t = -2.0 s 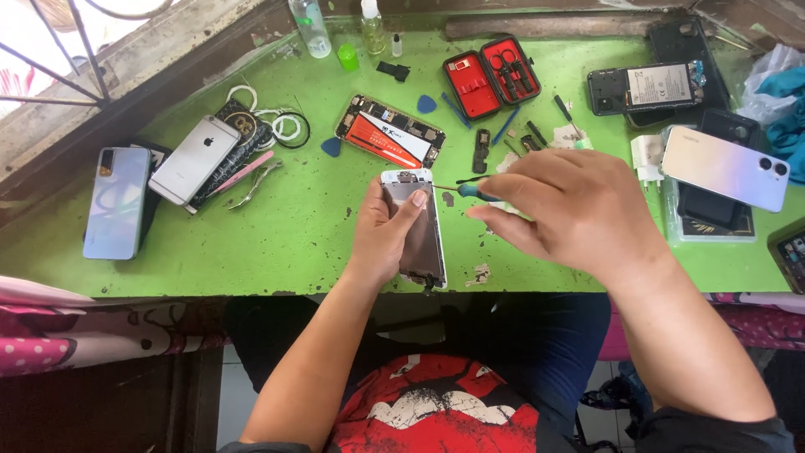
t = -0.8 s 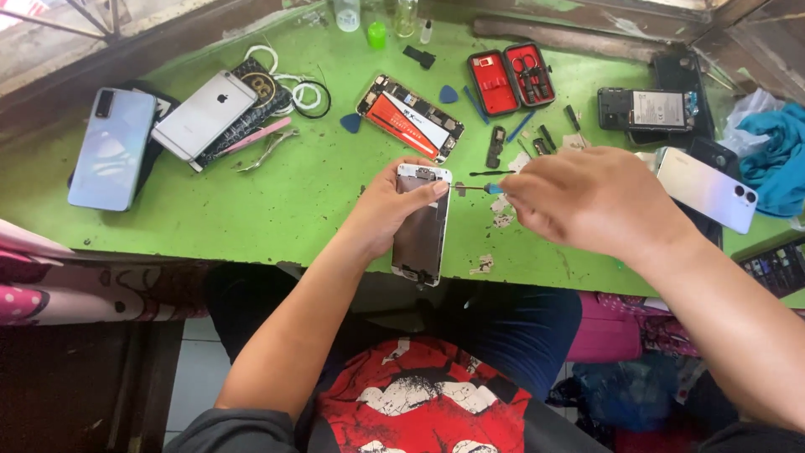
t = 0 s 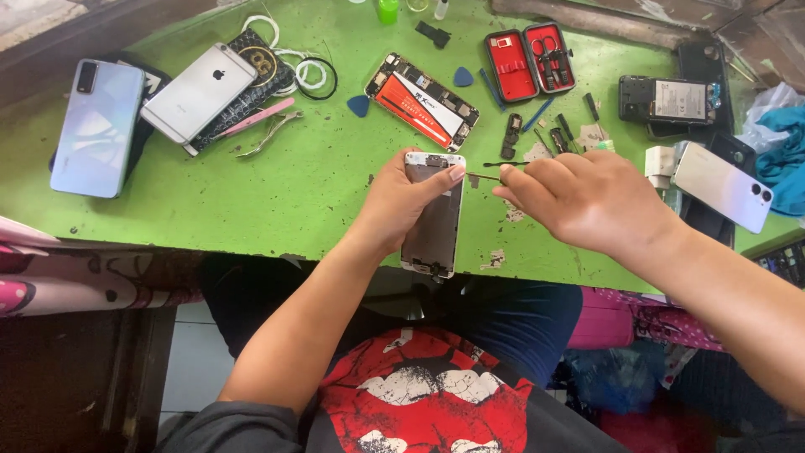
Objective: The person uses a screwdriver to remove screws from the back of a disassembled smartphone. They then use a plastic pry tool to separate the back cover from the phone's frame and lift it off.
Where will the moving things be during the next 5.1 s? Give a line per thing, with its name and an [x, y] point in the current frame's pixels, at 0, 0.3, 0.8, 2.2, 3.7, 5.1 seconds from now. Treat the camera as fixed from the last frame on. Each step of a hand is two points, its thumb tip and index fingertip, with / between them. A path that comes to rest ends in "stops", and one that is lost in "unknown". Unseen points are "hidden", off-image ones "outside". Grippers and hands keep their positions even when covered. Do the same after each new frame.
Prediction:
white phone screen assembly with metal backplate: [433, 214] [437, 217] [437, 221] [439, 186] [464, 177] [468, 186]
blue-handled screwdriver: [503, 181] [530, 181] [518, 186] [606, 52] [579, 75] [539, 137]
left hand: [463, 169]/[435, 170] [467, 174]/[437, 171] [475, 179]/[446, 174] [432, 159]/[432, 148] [464, 147]/[470, 135] [469, 166]/[479, 157]
right hand: [508, 189]/[510, 173] [512, 174]/[518, 182] [505, 172]/[516, 210] [588, 56]/[648, 24] [569, 76]/[630, 42] [535, 140]/[581, 119]

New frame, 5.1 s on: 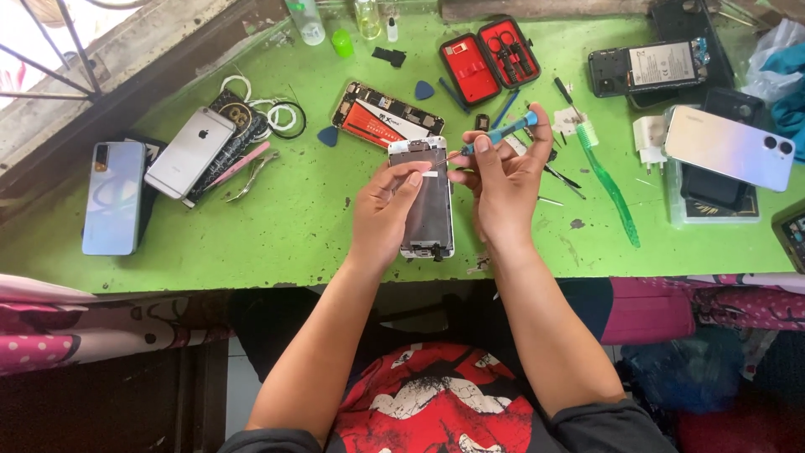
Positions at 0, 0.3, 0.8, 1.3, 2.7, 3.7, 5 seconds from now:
white phone screen assembly with metal backplate: [423, 198] [422, 197] [421, 197] [420, 196] [419, 195] [417, 195] [400, 176]
blue-handled screwdriver: [493, 136] [492, 138] [491, 138] [493, 140] [494, 154] [490, 156] [524, 166]
left hand: [419, 178]/[429, 168] [420, 178]/[426, 168] [426, 181]/[426, 167] [421, 177]/[421, 170] [421, 182]/[417, 176] [423, 178]/[417, 172] [409, 178]/[365, 139]
right hand: [487, 141]/[534, 111] [483, 141]/[539, 108] [477, 141]/[538, 109] [482, 142]/[545, 112] [481, 156]/[557, 129] [475, 158]/[550, 132] [517, 168]/[587, 148]

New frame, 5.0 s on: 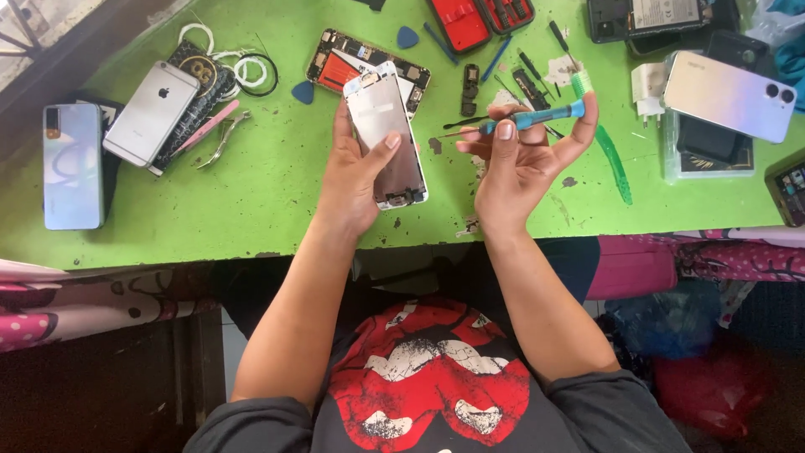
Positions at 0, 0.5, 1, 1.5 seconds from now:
blue-handled screwdriver: [519, 122] [519, 124] [505, 126] [499, 125]
left hand: [395, 138]/[347, 95] [392, 137]/[370, 98] [405, 140]/[388, 104] [404, 137]/[387, 105]
right hand: [513, 123]/[588, 100] [511, 126]/[588, 104] [487, 127]/[574, 111] [481, 127]/[566, 110]

